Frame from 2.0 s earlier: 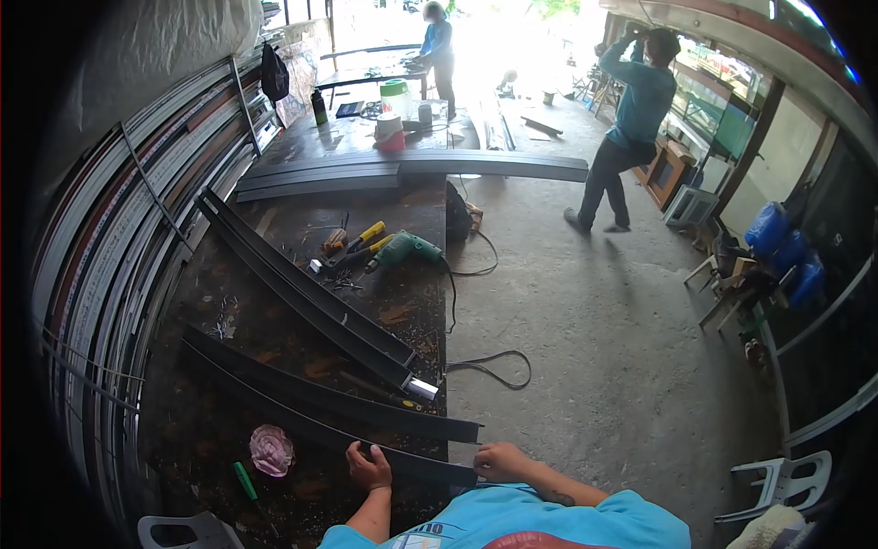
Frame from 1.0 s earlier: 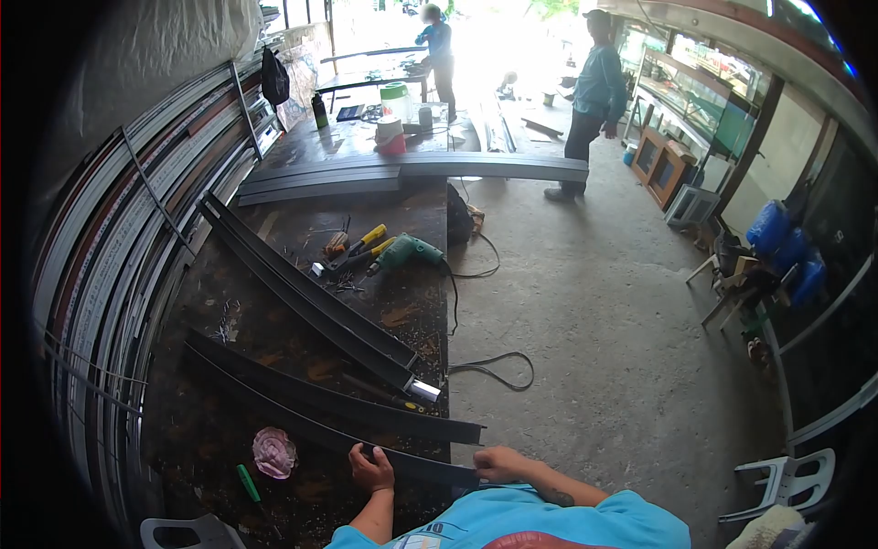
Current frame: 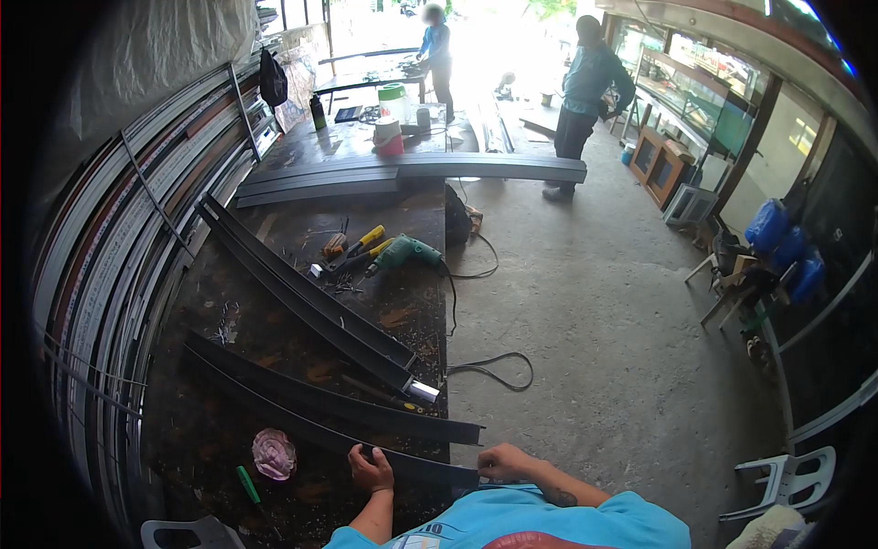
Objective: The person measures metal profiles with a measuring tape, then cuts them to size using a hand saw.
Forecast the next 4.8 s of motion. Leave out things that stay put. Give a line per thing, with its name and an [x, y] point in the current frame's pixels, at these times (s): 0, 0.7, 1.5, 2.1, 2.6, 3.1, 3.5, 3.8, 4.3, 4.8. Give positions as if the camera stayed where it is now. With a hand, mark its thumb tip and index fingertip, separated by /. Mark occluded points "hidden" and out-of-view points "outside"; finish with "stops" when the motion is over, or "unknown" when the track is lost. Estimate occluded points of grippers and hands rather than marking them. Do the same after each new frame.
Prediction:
right hand: [483, 474]/[482, 470] [486, 468]/[476, 466] [485, 471]/[477, 465] [485, 469]/[477, 462] [481, 467]/[476, 459] [480, 465]/[472, 459] [478, 464]/[470, 458] [479, 464]/[470, 458] [477, 460]/[474, 457] [466, 462]/[475, 460]

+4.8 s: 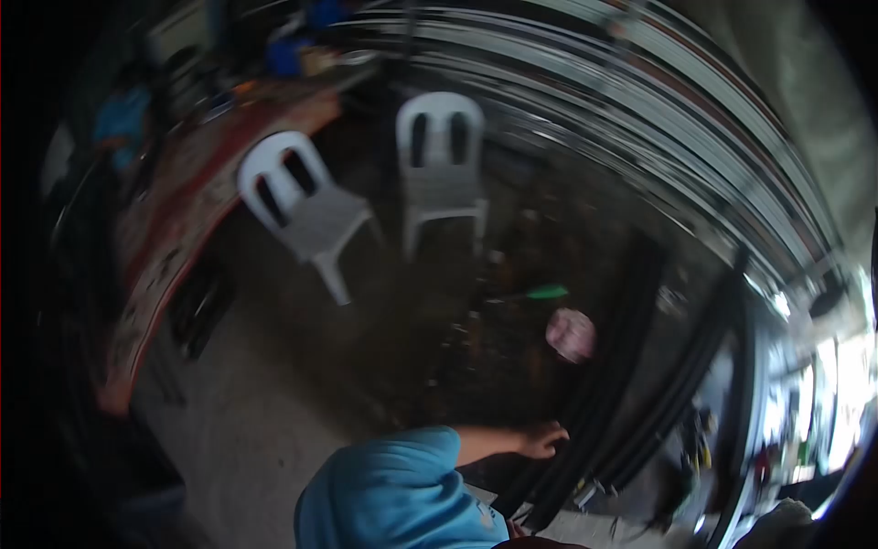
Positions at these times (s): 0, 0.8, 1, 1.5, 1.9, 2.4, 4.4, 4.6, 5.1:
dark grey metal profile: [598, 398] [598, 374] [596, 376] [581, 401] [584, 421] [593, 437] [589, 413] [588, 414] [588, 420]
left hand: [548, 453]/[563, 438] [514, 475]/[545, 459] [515, 474]/[546, 458] [518, 475]/[545, 458] [519, 476]/[546, 461] [516, 480]/[547, 463] [517, 473]/[543, 460] stops
right hand: [507, 511]/[501, 514] [500, 483]/[496, 491] [501, 487]/[496, 496] [503, 522]/[499, 529] [501, 526]/[503, 523] [496, 534]/[508, 526] [501, 523]/[504, 521] stops

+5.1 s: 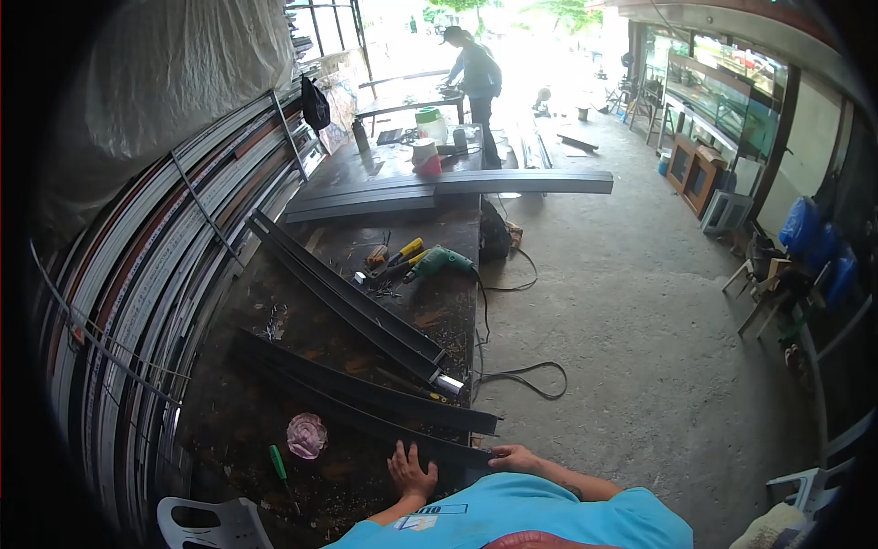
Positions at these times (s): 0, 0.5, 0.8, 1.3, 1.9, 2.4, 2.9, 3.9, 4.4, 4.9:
dark grey metal profile: [359, 421] [362, 420] [379, 419] [392, 419] [395, 419] [383, 418] [378, 417] [374, 415] stops
left hand: [433, 465]/[414, 446] [429, 463]/[407, 444] [415, 433]/[391, 421] [413, 435]/[393, 427] [415, 436]/[394, 428] [415, 436]/[394, 427] [421, 443]/[403, 434] stops
right hand: [488, 462]/[489, 452] [497, 463]/[497, 452] [519, 454]/[515, 443] [521, 456]/[521, 440] [527, 465]/[523, 443] [519, 458]/[519, 440] stops

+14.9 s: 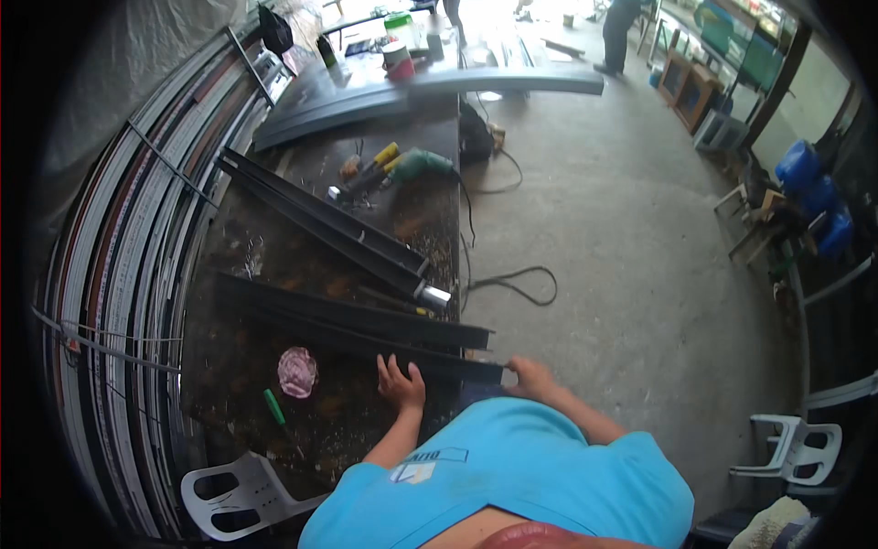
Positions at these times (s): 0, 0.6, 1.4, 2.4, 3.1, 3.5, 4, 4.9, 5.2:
dark grey metal profile: [357, 349] [358, 347] [297, 307] [203, 298] [318, 251] [354, 327] [364, 341] [340, 348] [343, 344]
left hand: [413, 372]/[393, 362] [358, 349]/[342, 357] [252, 288]/[261, 264] unknown
right hand: [504, 395]/[508, 376] [520, 394]/[523, 369] [531, 380]/[535, 358] [548, 357]/[556, 334] [571, 349]/[584, 342] [546, 340]/[560, 315] [550, 344]/[557, 324] [540, 367]/[541, 351] [538, 372]/[540, 355]

